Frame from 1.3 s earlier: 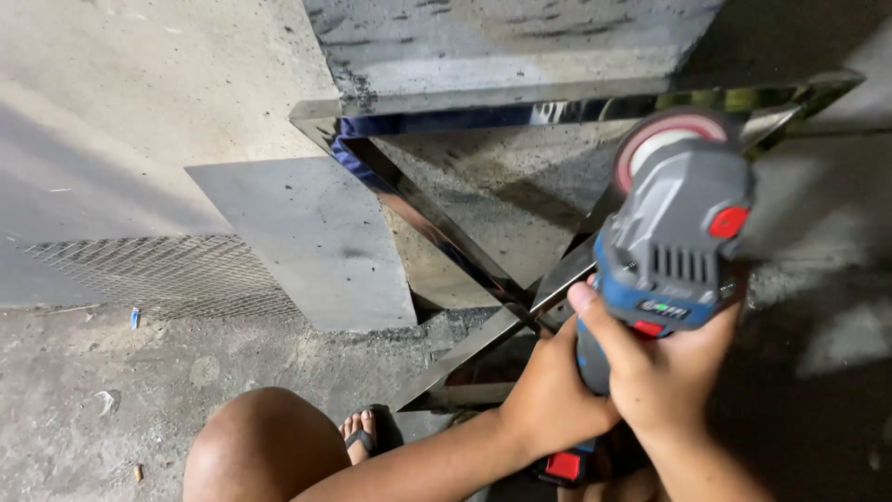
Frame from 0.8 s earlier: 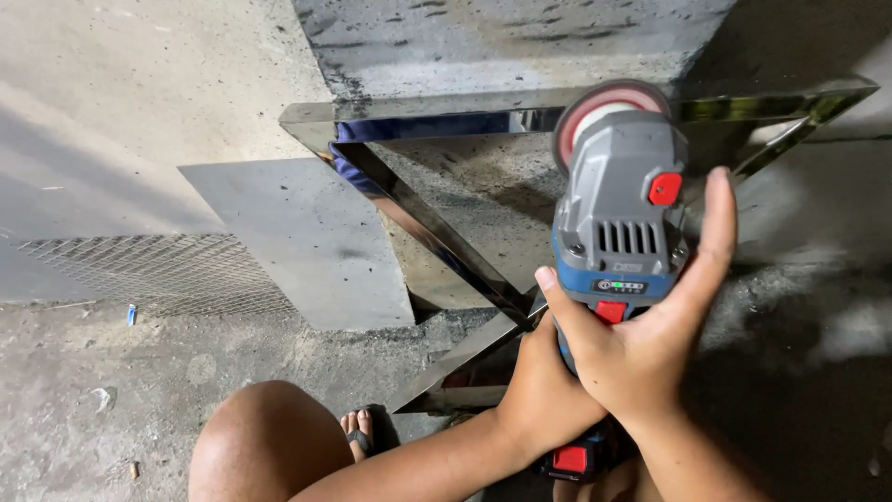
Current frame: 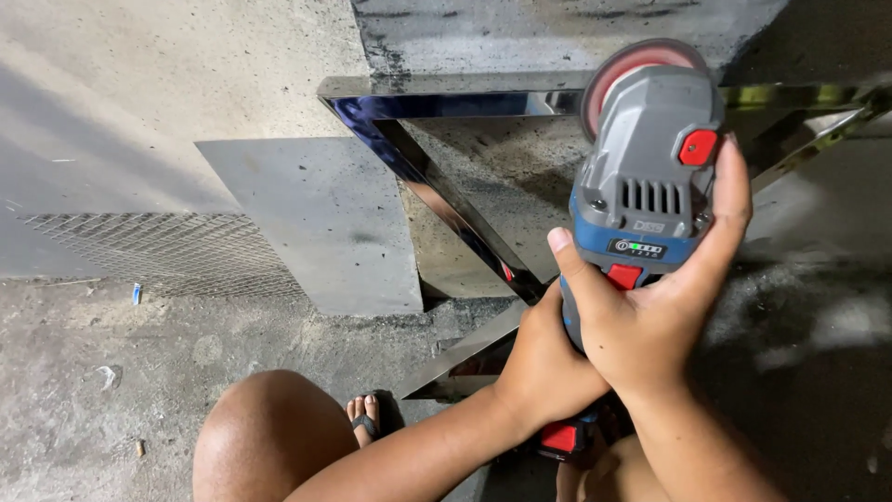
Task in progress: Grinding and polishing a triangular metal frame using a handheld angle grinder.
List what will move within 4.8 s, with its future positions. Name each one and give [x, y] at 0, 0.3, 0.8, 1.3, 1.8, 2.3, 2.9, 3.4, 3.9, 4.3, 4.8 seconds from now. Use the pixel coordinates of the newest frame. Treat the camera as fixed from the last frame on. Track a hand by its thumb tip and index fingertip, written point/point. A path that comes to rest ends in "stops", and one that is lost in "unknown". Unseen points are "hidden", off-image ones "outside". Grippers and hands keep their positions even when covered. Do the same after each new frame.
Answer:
gray and blue cordless angle grinder: [643, 216] [591, 221] [587, 221] [597, 222] [583, 228] [573, 225] [554, 222] [557, 219] [559, 223] [524, 221] [531, 217]
left hand: [627, 343]/[604, 290] [614, 329]/[593, 267] [593, 335]/[575, 279] [593, 339]/[575, 280] [592, 341]/[576, 287] [587, 334]/[572, 277] [575, 334]/[557, 282] [571, 335]/[557, 278] [565, 343]/[556, 288] [562, 332]/[545, 288] [564, 333]/[542, 279]
right hand: [565, 232]/[732, 148] [525, 244]/[660, 148] [518, 239]/[658, 153] [526, 234]/[668, 156] [519, 244]/[648, 162] [509, 245]/[635, 159] [487, 242]/[614, 152] [490, 237]/[616, 150] [492, 239]/[617, 159] [463, 245]/[565, 144] [463, 240]/[571, 145]

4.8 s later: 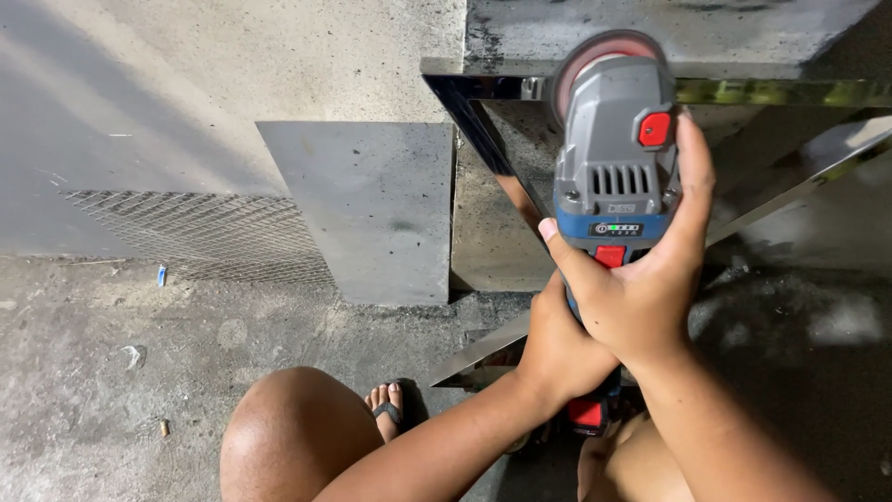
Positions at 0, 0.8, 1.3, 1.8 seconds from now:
gray and blue cordless angle grinder: [615, 199] [590, 207] [596, 201] [701, 237]
left hand: [635, 313]/[607, 264] [619, 314]/[596, 270] [624, 309]/[600, 262] [660, 350]/[632, 292]
right hand: [552, 218]/[686, 125] [534, 231]/[648, 130] [535, 224]/[658, 120] [619, 244]/[832, 178]

